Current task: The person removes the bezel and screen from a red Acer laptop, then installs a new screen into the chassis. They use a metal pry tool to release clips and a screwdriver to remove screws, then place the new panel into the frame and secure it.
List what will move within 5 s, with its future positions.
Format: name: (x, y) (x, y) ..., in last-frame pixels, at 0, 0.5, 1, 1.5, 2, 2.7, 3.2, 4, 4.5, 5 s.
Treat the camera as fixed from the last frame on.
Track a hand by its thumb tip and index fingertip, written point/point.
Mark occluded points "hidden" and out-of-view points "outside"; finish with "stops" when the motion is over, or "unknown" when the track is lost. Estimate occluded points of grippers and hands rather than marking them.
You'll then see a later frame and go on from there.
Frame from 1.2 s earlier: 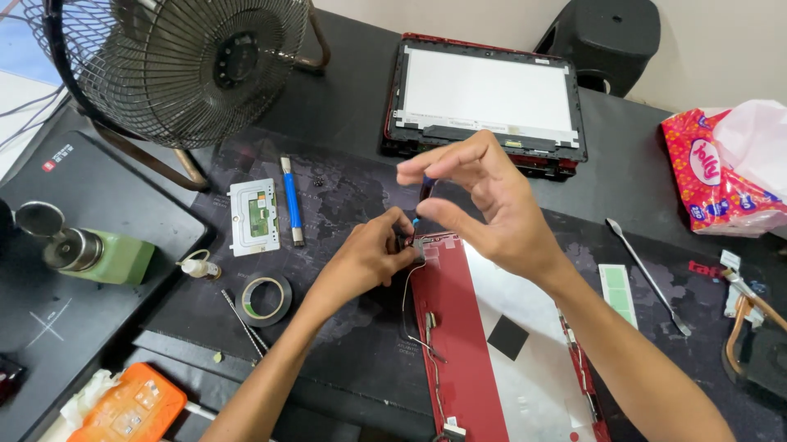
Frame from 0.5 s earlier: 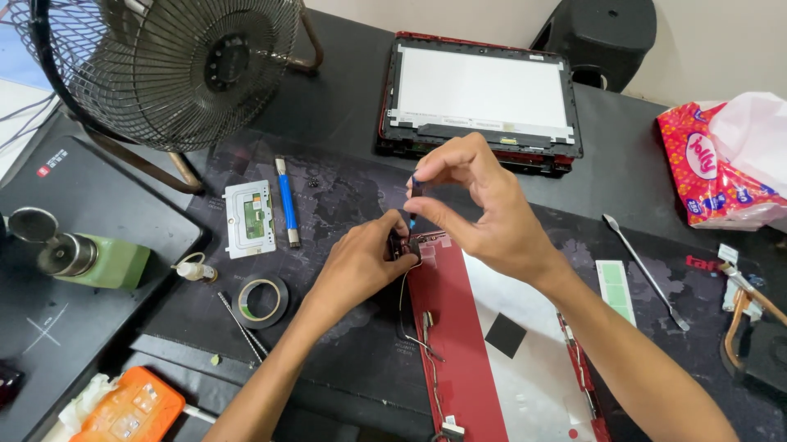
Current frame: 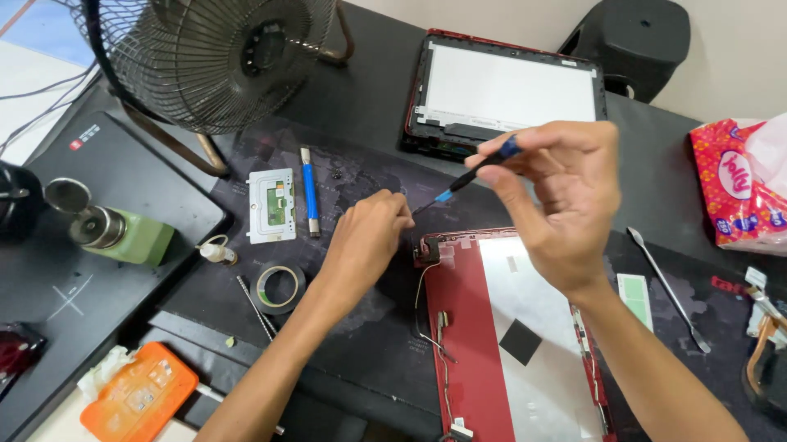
black and blue screwdriver: (465, 179) (476, 170) (485, 173) (488, 184) (483, 214) (468, 218) (457, 213) (477, 183) (426, 165) (597, 247)
red laptop lid with silver foil: (514, 340) (514, 340) (514, 340) (523, 343) (534, 338) (527, 336) (524, 335) (518, 343) (523, 347) (517, 351)
small metal laptop hinge: (428, 250) (428, 250) (428, 250) (428, 250) (429, 235) (420, 221) (417, 222) (444, 189) (405, 160) (407, 158)
left hand: (406, 219)/(402, 219) (337, 172)/(340, 166) (328, 183)/(333, 176) (425, 244)/(401, 252) (426, 229)/(429, 222) (444, 232)/(437, 220) (430, 228)/(430, 222) (422, 238)/(407, 221) (424, 240)/(407, 246) (487, 315)/(471, 236)
right hand: (491, 173)/(531, 147) (505, 157)/(556, 131) (510, 159)/(555, 125) (466, 200)/(467, 174) (457, 231)/(452, 227) (452, 229)/(449, 218) (444, 224)/(446, 216) (452, 197)/(456, 184) (415, 183)/(425, 161) (629, 181)/(620, 178)

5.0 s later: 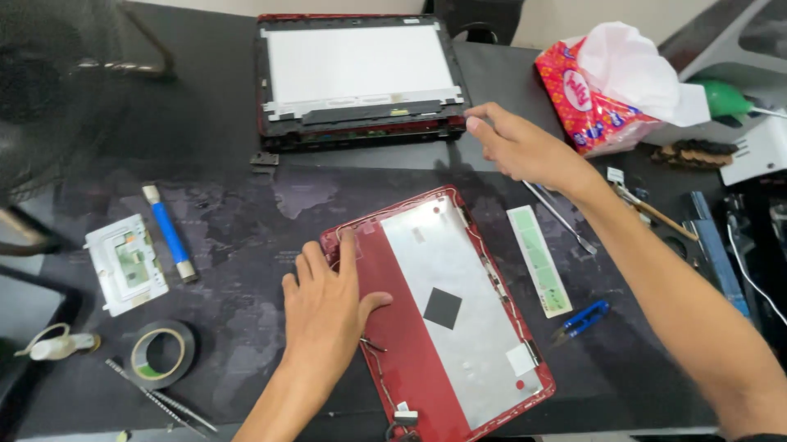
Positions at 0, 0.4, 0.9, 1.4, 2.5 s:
black and blue screwdriver: (462, 198) (597, 216) (570, 203) (576, 217) (576, 217)
red laptop lid with silver foil: (437, 314) (416, 336) (415, 341) (421, 329) (421, 329)
metal tweezers: (160, 397) (160, 397) (160, 397) (120, 392) (476, 337)
left hand: (389, 298)/(346, 227) (388, 298)/(388, 220) (385, 317)/(377, 251) (165, 434)/(187, 383) (480, 328)/(466, 319)
right hand: (472, 125)/(467, 124) (573, 191)/(579, 158) (557, 204)/(567, 175) (410, 282)/(396, 257) (478, 337)/(482, 339)

